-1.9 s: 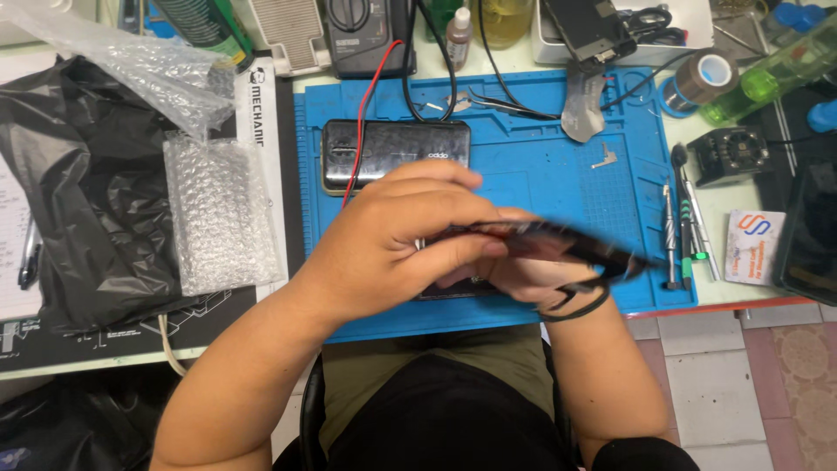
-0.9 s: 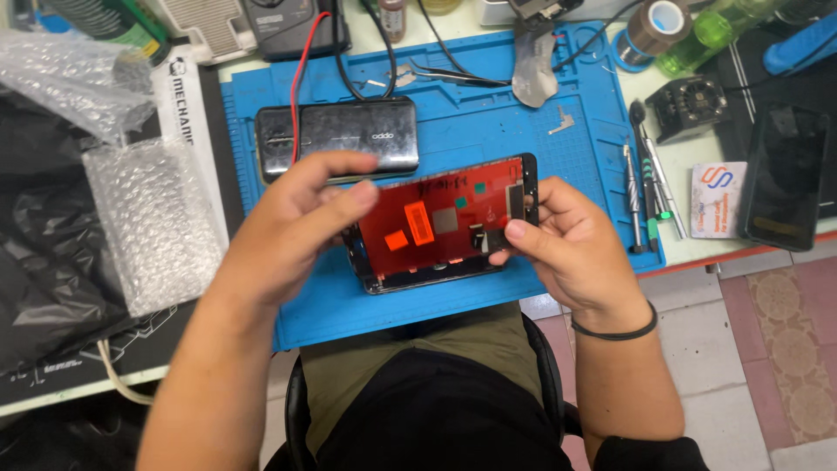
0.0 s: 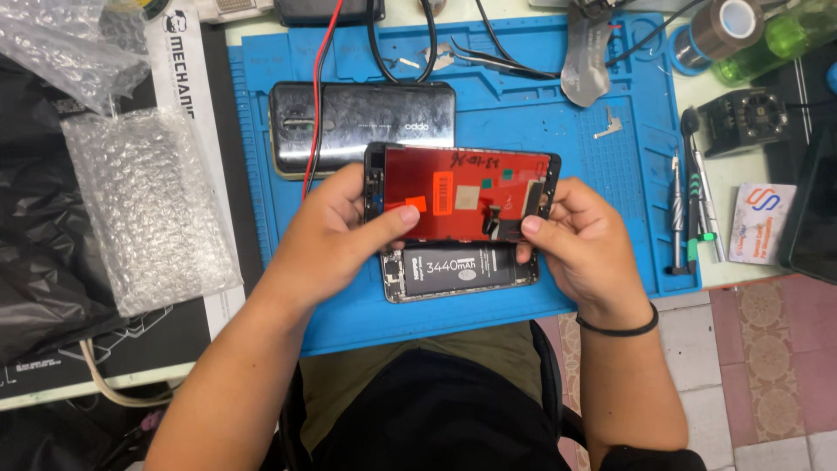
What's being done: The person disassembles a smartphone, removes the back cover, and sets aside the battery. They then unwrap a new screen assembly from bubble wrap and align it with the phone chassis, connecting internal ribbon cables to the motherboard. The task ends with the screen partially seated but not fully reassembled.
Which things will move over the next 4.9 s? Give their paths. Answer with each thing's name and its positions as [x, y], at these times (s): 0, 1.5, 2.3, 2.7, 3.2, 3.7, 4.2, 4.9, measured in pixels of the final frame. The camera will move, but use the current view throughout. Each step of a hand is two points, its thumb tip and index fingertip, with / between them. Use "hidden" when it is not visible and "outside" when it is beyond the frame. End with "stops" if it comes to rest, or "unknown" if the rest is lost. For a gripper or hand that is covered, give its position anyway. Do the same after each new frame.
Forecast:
black phone screen assembly with red backing: [460, 195] [452, 215] [364, 178] [421, 192] [450, 220] [455, 236] [473, 201] [482, 201]
left hand: [412, 213]/[413, 182] [401, 234]/[395, 185] [324, 232]/[295, 201] [375, 244]/[356, 210] [397, 254]/[390, 220] [407, 259]/[397, 223] [416, 219]/[410, 184] [431, 218]/[428, 198]
right hand: [529, 221]/[529, 202] [531, 232]/[533, 231] [602, 223]/[587, 212] [589, 228]/[581, 219] [562, 233]/[567, 212] [543, 251]/[547, 233] [550, 218]/[556, 202] [538, 247]/[538, 221]

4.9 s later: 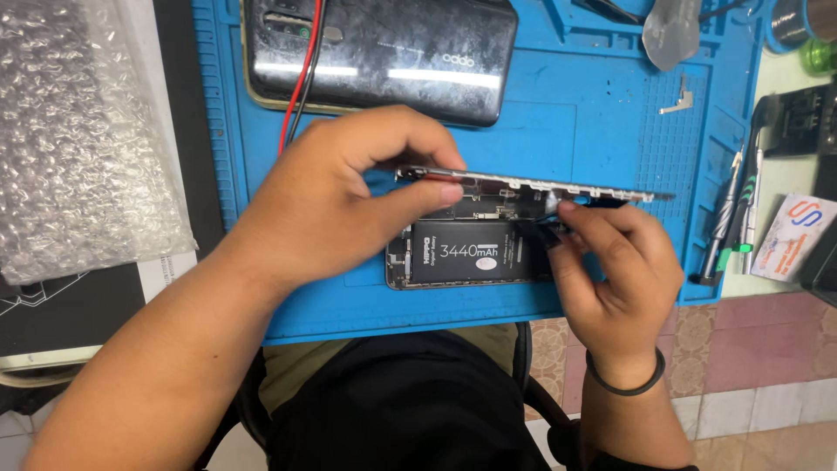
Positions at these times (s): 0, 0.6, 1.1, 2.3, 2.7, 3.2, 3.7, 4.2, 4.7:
black phone screen assembly with red backing: [530, 186] [516, 172] [516, 171] [512, 179] [508, 176] [513, 183] [510, 166] [510, 170] [509, 177]
left hand: [458, 197]/[458, 169] [456, 176]/[459, 149] [458, 178]/[463, 153] [457, 185]/[460, 163] [458, 183]/[460, 161] [456, 184]/[459, 161] [452, 170]/[454, 154] [454, 172]/[459, 152] [458, 182]/[459, 163]
right hand: [560, 236]/[573, 209] [554, 249]/[555, 227] [533, 248]/[541, 222] [530, 252]/[544, 228] [531, 247]/[536, 225] [541, 231]/[562, 228] [544, 220]/[576, 198] [545, 229]/[565, 229] [537, 229]/[560, 221]

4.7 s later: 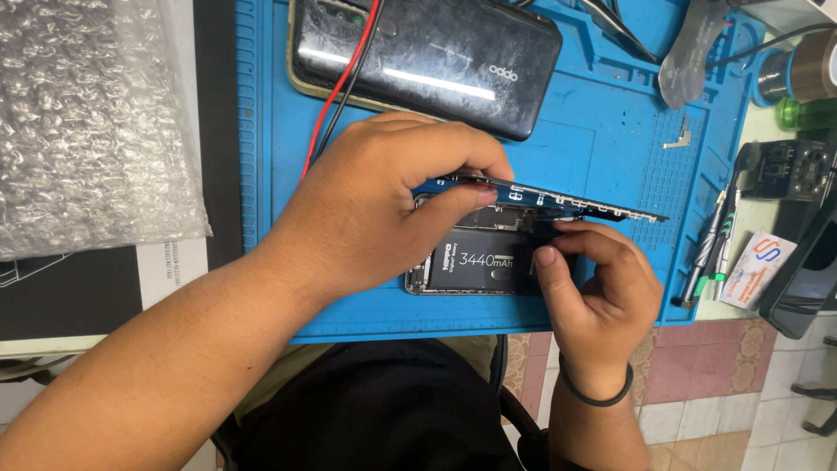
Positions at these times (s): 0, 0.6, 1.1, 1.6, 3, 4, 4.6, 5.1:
left hand: [496, 194]/[501, 176] [498, 190]/[504, 169] [500, 182]/[508, 160] [501, 188]/[505, 162] [476, 199]/[477, 173] [493, 197]/[492, 170] [494, 199]/[498, 176] [496, 201]/[499, 176]
right hand: [545, 245]/[569, 239] [538, 240]/[553, 231] [550, 250]/[539, 218] [567, 249]/[549, 224] [542, 246]/[552, 233] [534, 241]/[553, 237] [538, 234]/[546, 221] [543, 249]/[541, 219]

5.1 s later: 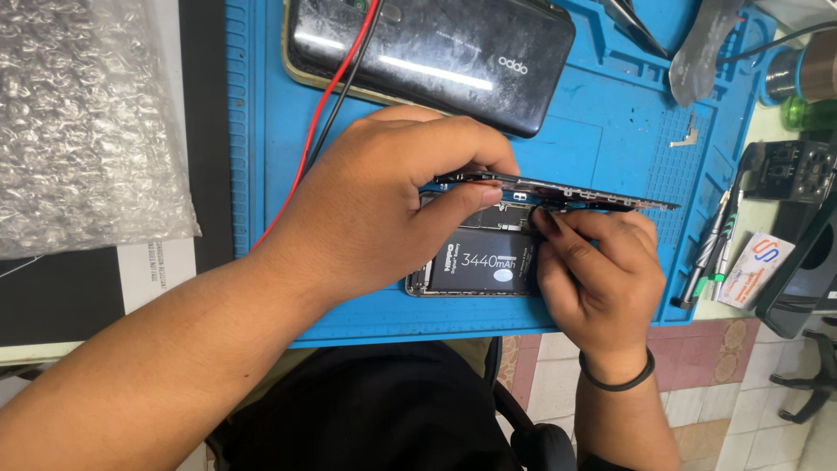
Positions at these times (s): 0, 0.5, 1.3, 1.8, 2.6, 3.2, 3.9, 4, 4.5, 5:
left hand: [502, 197]/[506, 171] [509, 203]/[509, 178] [507, 208]/[508, 180] [495, 204]/[499, 178] [490, 203]/[488, 178] [486, 202]/[484, 177] [478, 201]/[480, 176] [480, 201]/[479, 174] [485, 202]/[483, 176] [486, 201]/[487, 174]
right hand: [544, 246]/[543, 214] [495, 275]/[538, 215] [476, 279]/[540, 217] [488, 277]/[538, 220] [499, 267]/[533, 231] [494, 267]/[523, 223] [543, 255]/[559, 250] [534, 249]/[548, 247] [527, 234]/[537, 229] [527, 249]/[531, 211]

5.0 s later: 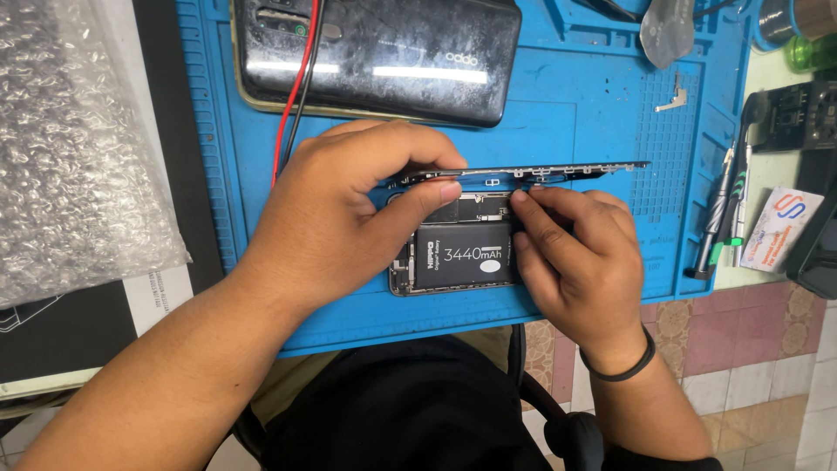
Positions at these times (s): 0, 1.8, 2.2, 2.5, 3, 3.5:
black phone screen assembly with red backing: [521, 171] hidden hidden [427, 123] [467, 142] [475, 145]

